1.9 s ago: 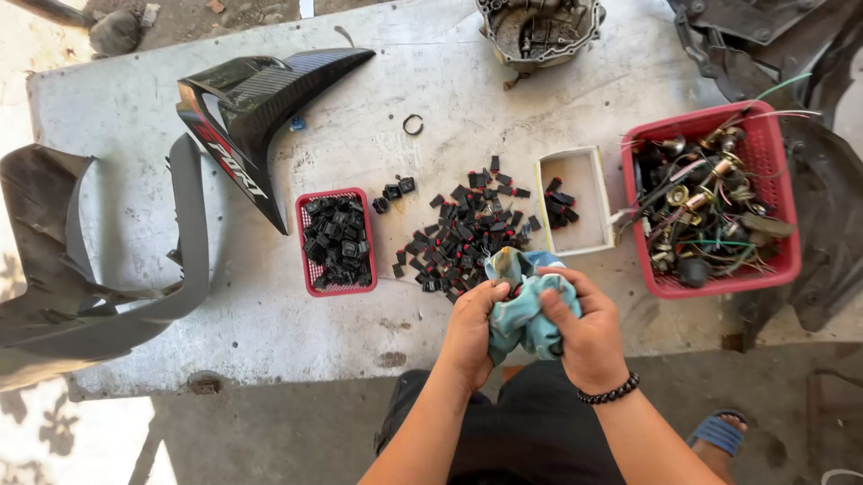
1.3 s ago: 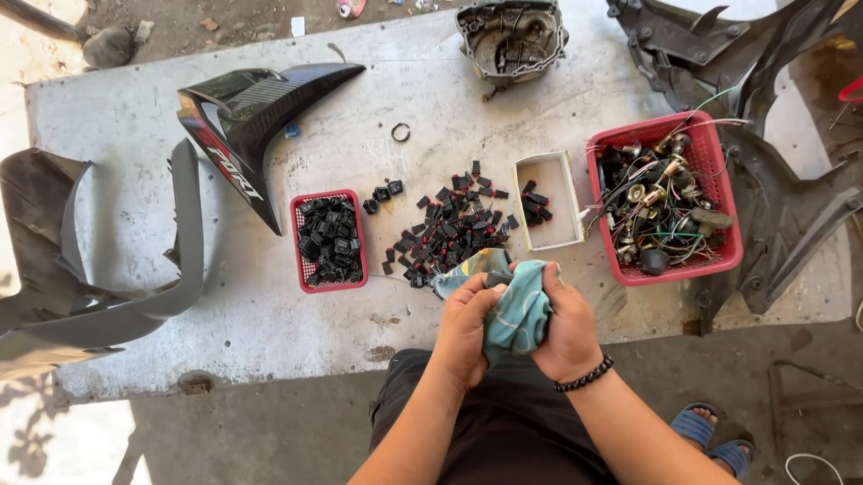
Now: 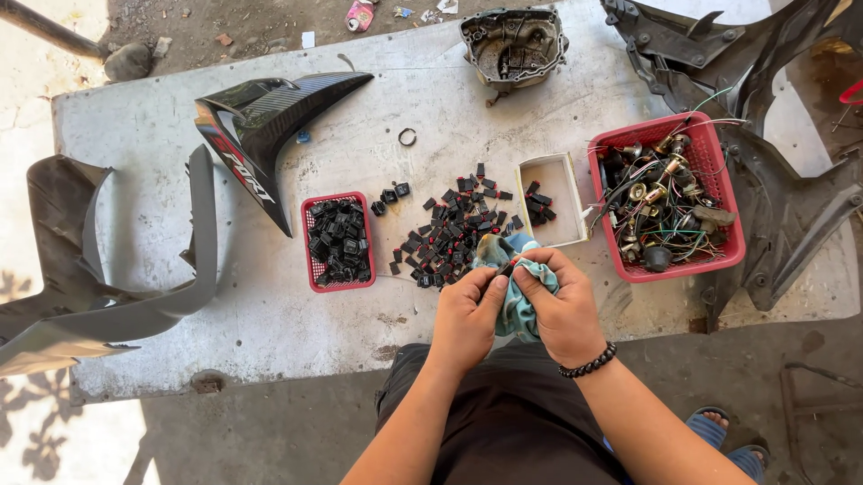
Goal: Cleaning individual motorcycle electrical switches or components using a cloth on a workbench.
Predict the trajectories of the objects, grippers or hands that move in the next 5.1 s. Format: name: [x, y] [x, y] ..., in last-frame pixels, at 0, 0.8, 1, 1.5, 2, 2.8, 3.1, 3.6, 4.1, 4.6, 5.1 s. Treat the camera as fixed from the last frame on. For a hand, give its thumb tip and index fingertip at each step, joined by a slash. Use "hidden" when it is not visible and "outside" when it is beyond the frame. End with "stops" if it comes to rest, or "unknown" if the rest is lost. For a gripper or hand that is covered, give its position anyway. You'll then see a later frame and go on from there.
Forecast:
light blue cloth: [519, 290] [515, 292] [523, 288] [516, 286] [524, 284] [512, 278] [508, 261] [519, 273] [517, 273] [510, 287] [527, 276]
black switch with red tip: [508, 267] hidden hidden hidden [506, 255] hidden hidden [517, 256] [508, 252] [499, 247] [490, 243]
left hand: [499, 278]/[513, 285] [507, 279]/[522, 285] [510, 281]/[530, 282] [504, 274]/[523, 273] [495, 267]/[515, 273] [507, 275]/[507, 300] [516, 281]/[513, 302] [512, 269]/[522, 291] [511, 264]/[520, 288] [504, 261]/[507, 288] [492, 259]/[509, 260]
right hand: [517, 266]/[514, 259] [520, 255]/[516, 277] [520, 253]/[519, 270] [513, 253]/[508, 262] [542, 250]/[530, 252] [508, 258]/[506, 260] [520, 242]/[516, 272] [542, 235]/[522, 254] [518, 249]/[514, 258] [514, 244]/[501, 255] [569, 227]/[540, 240]

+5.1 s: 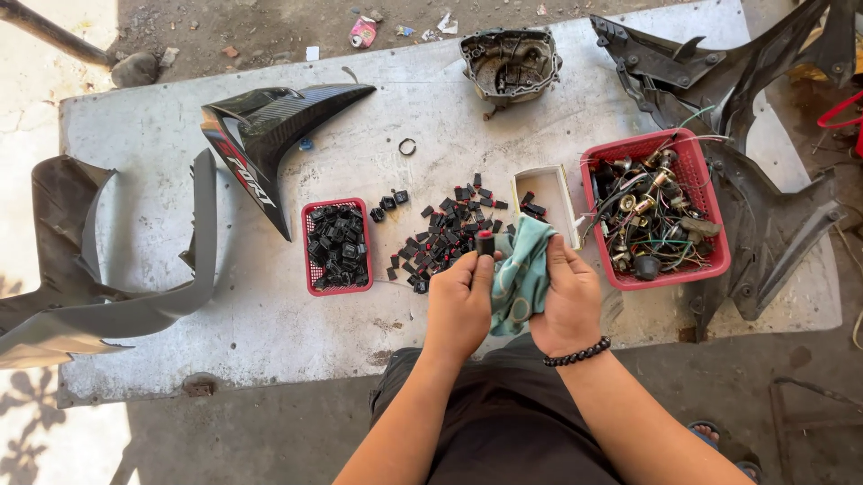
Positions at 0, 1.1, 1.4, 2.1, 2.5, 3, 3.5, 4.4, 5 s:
light blue cloth: [520, 276] [513, 281] [518, 278] [513, 281] [510, 282] [513, 284] [496, 299] [504, 289] [485, 288]
black switch with red tip: [485, 244] [489, 253] [490, 256] [486, 267] [490, 268] [496, 268] [493, 267] [489, 265] [470, 248]
left hand: [487, 258]/[503, 261] [502, 275]/[503, 269] [499, 272]/[490, 278] [503, 276]/[494, 261] [501, 269]/[495, 260] [494, 280]/[490, 251] [483, 271]/[481, 257] [479, 262]/[478, 255] [468, 253]/[465, 242]
right hand: [560, 229]/[533, 242] [518, 248]/[503, 246] [535, 245]/[521, 251] [511, 250]/[503, 261] [515, 241]/[506, 262] [528, 244]/[515, 267] [503, 262]/[494, 272] [520, 255]/[506, 271] [483, 265]/[480, 261]

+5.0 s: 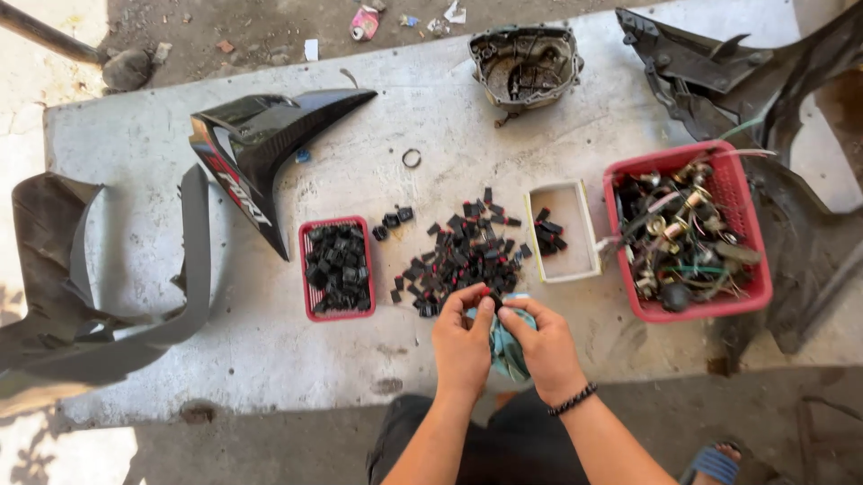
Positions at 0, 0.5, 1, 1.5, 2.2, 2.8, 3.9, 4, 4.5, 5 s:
light blue cloth: [508, 344] [488, 300] [468, 297] [471, 294] [475, 295] [496, 304] [508, 373] [511, 370] [514, 375] [523, 385]
black switch with red tip: [491, 298] [489, 261] hidden hidden hidden hidden hidden hidden hidden hidden
small black switch: hidden hidden hidden hidden hidden [488, 284] [497, 339] [498, 340] [501, 342] [504, 345]
left hand: [489, 305]/[486, 291] [479, 266]/[475, 259] [465, 262]/[461, 257] [459, 243]/[452, 233] [457, 265]/[463, 265] [482, 297]/[492, 293] [497, 345]/[507, 363] [497, 339]/[513, 356] [500, 345]/[517, 362] [501, 355]/[519, 360]
right hand: [506, 318]/[501, 311] [495, 277]/[490, 275] [493, 260]/[487, 259] [476, 243]/[478, 235] [485, 258]/[481, 248] [499, 294]/[498, 270] [508, 335]/[500, 327] [515, 332]/[505, 322] [511, 336]/[505, 325] [517, 352]/[502, 329]

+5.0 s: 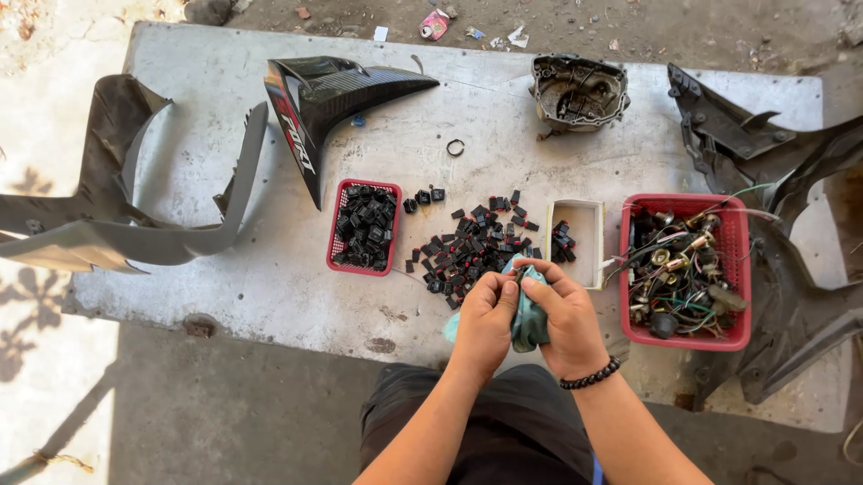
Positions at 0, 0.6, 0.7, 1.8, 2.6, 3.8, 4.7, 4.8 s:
light blue cloth: [525, 310] [418, 265] [385, 252] [355, 246] [354, 251] [371, 242] [379, 258] [390, 258]
small black switch: [516, 275] hidden hidden hidden [342, 218] [364, 215] hidden hidden
left hand: [512, 283]/[525, 293] [400, 237]/[415, 249] [371, 228]/[383, 241] [329, 216]/[346, 231] [330, 217]/[343, 234] [357, 219]/[364, 217] [407, 223]/[411, 212] [411, 221]/[412, 208]
right hand: [528, 279]/[517, 261] [417, 238]/[410, 218] [385, 225]/[381, 213] [351, 216]/[351, 208] [352, 220]/[352, 210] [370, 216]/[371, 220] [420, 218]/[427, 217] [423, 214]/[431, 213]

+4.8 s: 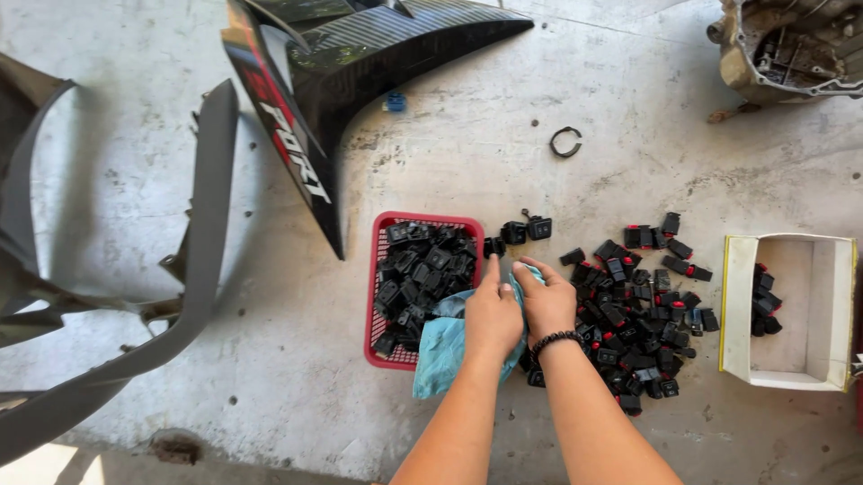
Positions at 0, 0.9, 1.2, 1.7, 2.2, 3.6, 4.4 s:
light blue cloth: [465, 337] [473, 340] [475, 341] [524, 374] outside outside outside
square black switch: [494, 247] [494, 247] [497, 260] [509, 329] outside hidden hidden
left hand: [506, 289]/[500, 259] [502, 282]/[494, 260] [502, 282]/[499, 263] [520, 330]/[519, 314] outside/[533, 472] outside outside
right hand: [514, 264]/[523, 257] [498, 262]/[506, 258] [509, 263]/[510, 262] [530, 327]/[528, 316] outside/[564, 457] outside outside

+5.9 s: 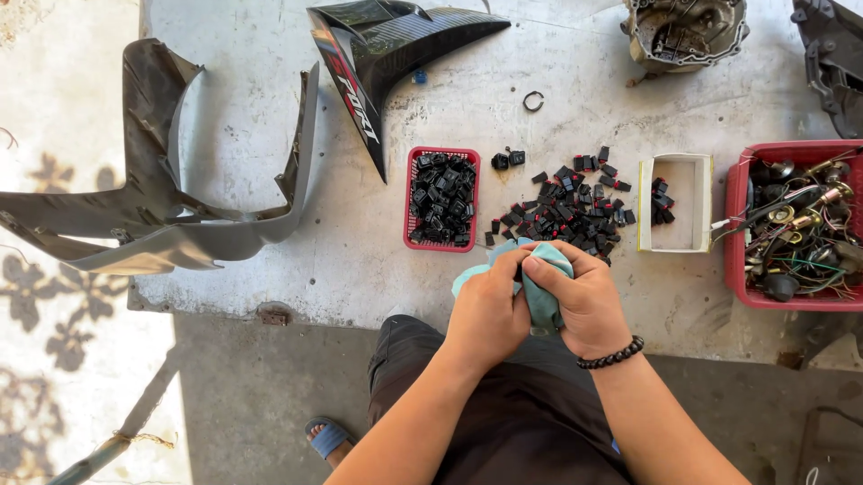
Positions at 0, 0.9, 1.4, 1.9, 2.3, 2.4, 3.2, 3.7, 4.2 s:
square black switch: hidden [522, 270] [524, 264] [520, 267] [521, 262] [521, 260] [523, 249] [529, 257] [524, 245]
left hand: [529, 282]/[531, 258] [529, 279]/[534, 257] [530, 281]/[534, 257] [528, 278]/[532, 262] [525, 278]/[531, 267] [524, 277]/[530, 268] [532, 270]/[530, 233] [543, 271]/[540, 252] [523, 255]/[533, 243]
right hand: [533, 261]/[526, 244] [542, 245]/[526, 236] [540, 250]/[529, 234] [526, 254]/[520, 239] [522, 259]/[516, 245] [525, 254]/[518, 244] [544, 240]/[531, 222] [553, 231]/[539, 230] [534, 248]/[530, 223]

